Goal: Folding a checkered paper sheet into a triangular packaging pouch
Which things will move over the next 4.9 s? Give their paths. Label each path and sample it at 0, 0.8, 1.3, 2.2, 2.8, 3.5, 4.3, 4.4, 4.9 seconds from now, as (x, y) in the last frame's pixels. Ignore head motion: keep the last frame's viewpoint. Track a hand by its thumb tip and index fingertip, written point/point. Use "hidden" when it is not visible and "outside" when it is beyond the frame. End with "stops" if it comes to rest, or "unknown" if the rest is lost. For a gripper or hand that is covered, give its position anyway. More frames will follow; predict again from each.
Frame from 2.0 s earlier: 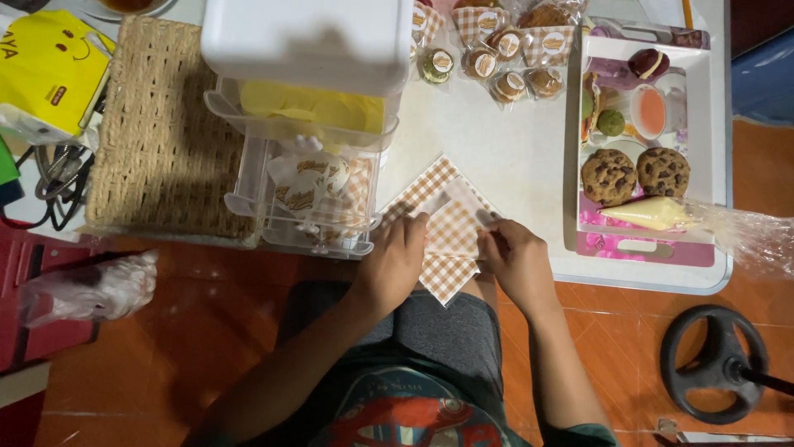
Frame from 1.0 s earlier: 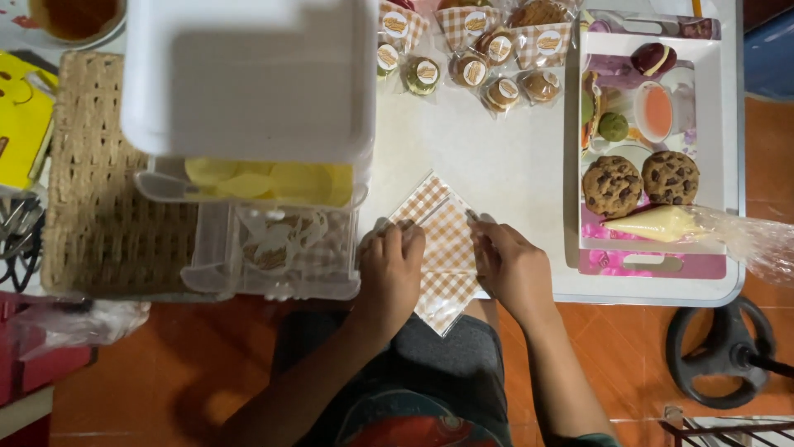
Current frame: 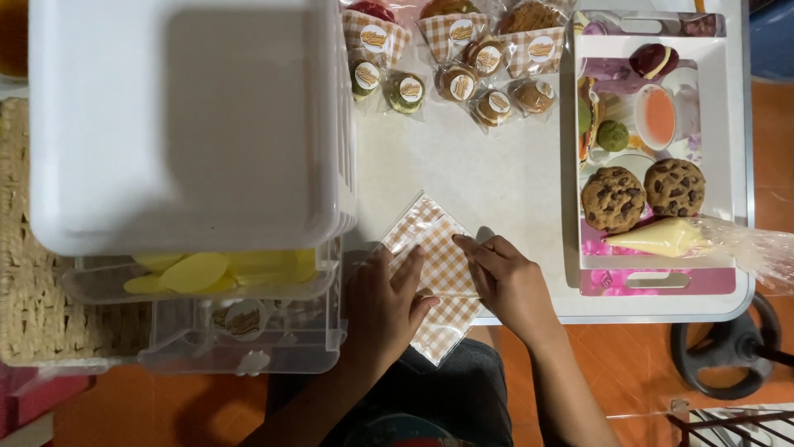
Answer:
brown checkered paper sheet: (431, 257) (430, 256) (429, 253) (426, 261) (423, 265) (419, 268) (417, 267) (417, 269) (425, 271)
left hand: (440, 299)/(420, 248) (442, 297)/(418, 247) (443, 296)/(417, 249) (443, 306)/(415, 254) (459, 350)/(434, 308) (411, 347)/(358, 307) (459, 373)/(426, 303) stops
right hand: (473, 258)/(459, 244) (472, 255)/(458, 248) (466, 261)/(458, 246) (448, 295)/(455, 246) (447, 300)/(458, 249) (455, 301)/(457, 251) (455, 302)/(454, 252) (453, 305)/(458, 249) (517, 305)/(517, 256)

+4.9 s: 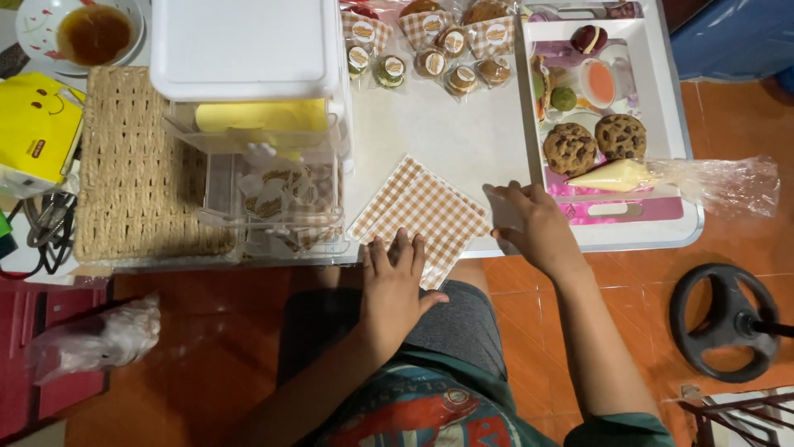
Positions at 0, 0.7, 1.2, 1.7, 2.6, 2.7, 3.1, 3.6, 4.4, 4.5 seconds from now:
brown checkered paper sheet: (416, 211) (410, 212) (409, 214) (411, 215) (414, 194) stops
left hand: (449, 300)/(417, 240) (443, 299)/(415, 240) (442, 300)/(416, 242) (442, 299)/(417, 240) (441, 271)/(413, 214) (448, 278)/(414, 215) (443, 278)/(415, 224) (441, 267)/(421, 222) (443, 257)/(424, 219) (443, 257)/(424, 218)
right hand: (496, 236)/(491, 192) (479, 239)/(472, 220) (455, 244)/(457, 201) (452, 240)/(445, 189) (450, 229)/(445, 212) (446, 238)/(435, 226) (438, 237)/(447, 244) (431, 225)/(428, 219) stops

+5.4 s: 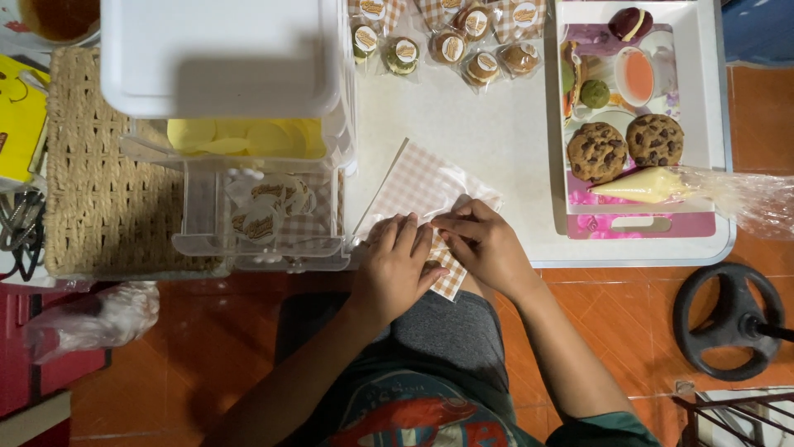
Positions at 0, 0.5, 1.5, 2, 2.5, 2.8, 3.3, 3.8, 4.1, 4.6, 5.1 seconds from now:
brown checkered paper sheet: (423, 202) (422, 203) (425, 204) (426, 205) (428, 213) (426, 217) (424, 220) (426, 231) (432, 234) (440, 223) (441, 241)
left hand: (447, 269)/(429, 228) (441, 257)/(429, 231) (426, 261)/(429, 230) (408, 256)/(426, 228) (404, 255)/(419, 227) (412, 260)/(422, 231) (417, 261)/(421, 245) (408, 288)/(421, 259) (405, 268)/(420, 250) (407, 240)/(410, 215) (421, 260)/(411, 245)
right hand: (443, 236)/(433, 224) (442, 252)/(440, 229) (471, 270)/(452, 241) (477, 259)/(455, 242) (476, 250)/(458, 224) (463, 264)/(453, 229) (442, 281)/(448, 234) (452, 294)/(442, 249) (458, 269)/(452, 250) (469, 234)/(477, 223) (466, 255)/(459, 239)

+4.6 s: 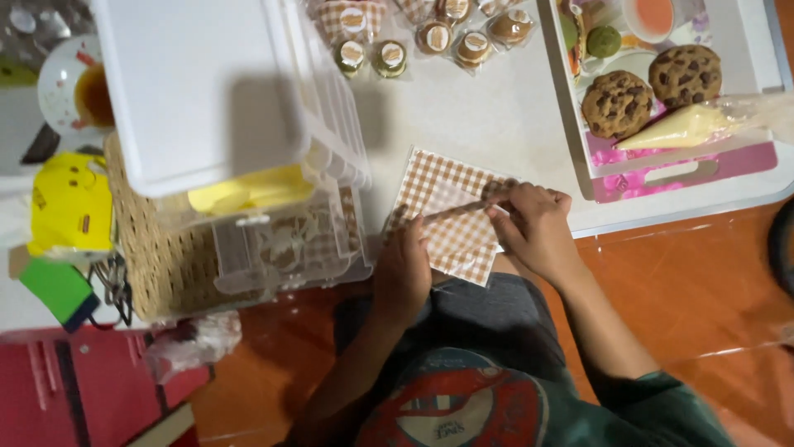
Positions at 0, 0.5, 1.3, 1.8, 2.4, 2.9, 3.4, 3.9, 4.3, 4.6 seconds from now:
brown checkered paper sheet: (454, 214) (457, 231) (441, 211) (446, 212) (438, 213) (424, 224) (440, 196) (438, 201) (441, 199) (440, 195)
stack of checkered papers in plastic sleeve: (449, 211) (449, 211) (449, 211) (449, 211) (442, 196) (437, 187) (457, 164) stops
left hand: (424, 236)/(422, 212) (442, 252)/(430, 239) (482, 278)/(442, 218) (475, 293)/(439, 217) (493, 279)/(454, 210) (474, 288)/(433, 232) (488, 266)/(453, 210) (436, 318)/(413, 268) (427, 271)/(427, 261) (426, 248)/(425, 237)
right hand: (485, 218)/(493, 205) (482, 240)/(473, 226) (448, 244)/(451, 215) (447, 290)/(442, 236) (476, 233)/(479, 195) (454, 233)/(445, 215) (463, 212)/(458, 191) (456, 216)/(465, 184) (453, 220)/(458, 187) (455, 225)/(456, 196)

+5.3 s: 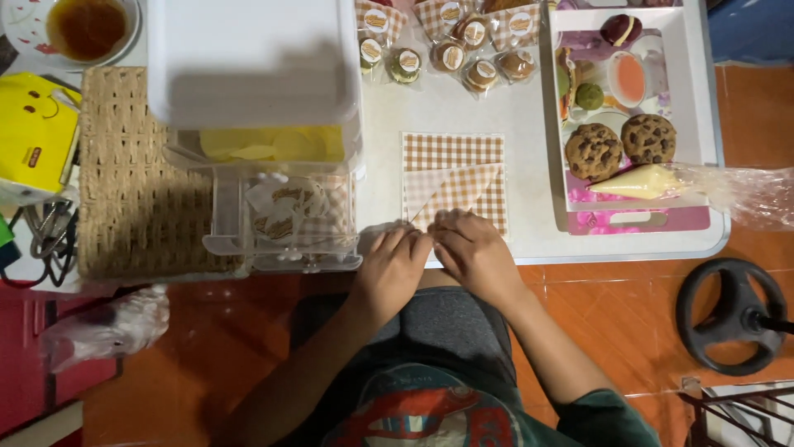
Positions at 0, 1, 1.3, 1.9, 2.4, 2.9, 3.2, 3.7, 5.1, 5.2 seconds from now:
brown checkered paper sheet: (444, 196) (438, 189) (432, 188) (429, 183) stops
left hand: (427, 245)/(423, 245) (416, 255)/(416, 230) (420, 262)/(422, 232) (432, 272)/(424, 231) (435, 270)/(423, 231) (435, 272)/(420, 229) stops
right hand: (431, 245)/(434, 238) (437, 237)/(441, 233) (434, 225)/(437, 222) (427, 212)/(431, 206) (425, 210)/(433, 207) (428, 209)/(435, 208) (429, 209)/(436, 208) (432, 209)/(424, 197) stops

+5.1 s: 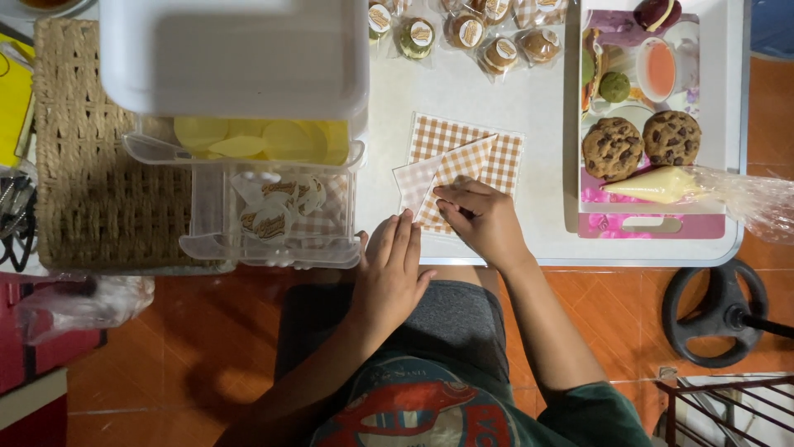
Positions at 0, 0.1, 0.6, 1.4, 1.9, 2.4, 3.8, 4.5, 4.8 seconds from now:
brown checkered paper sheet: (438, 174) (438, 174) (438, 175) (439, 176) (435, 199) (425, 203) (426, 202) (430, 203) (420, 204)
left hand: (434, 270)/(417, 226) (434, 269)/(418, 226) (442, 274)/(427, 229) (463, 285)/(452, 228) (473, 303)/(455, 241) (461, 308)/(432, 236) (444, 303)/(432, 235) (441, 294)/(430, 234) (439, 295)/(429, 236)
right hand: (438, 204)/(431, 191) (437, 205)/(431, 190) (439, 205)/(433, 193) (440, 208)/(435, 195) (453, 204)/(456, 181) (436, 230)/(434, 207) (478, 180)/(501, 144) (458, 211)/(468, 199) (429, 225)/(423, 217)

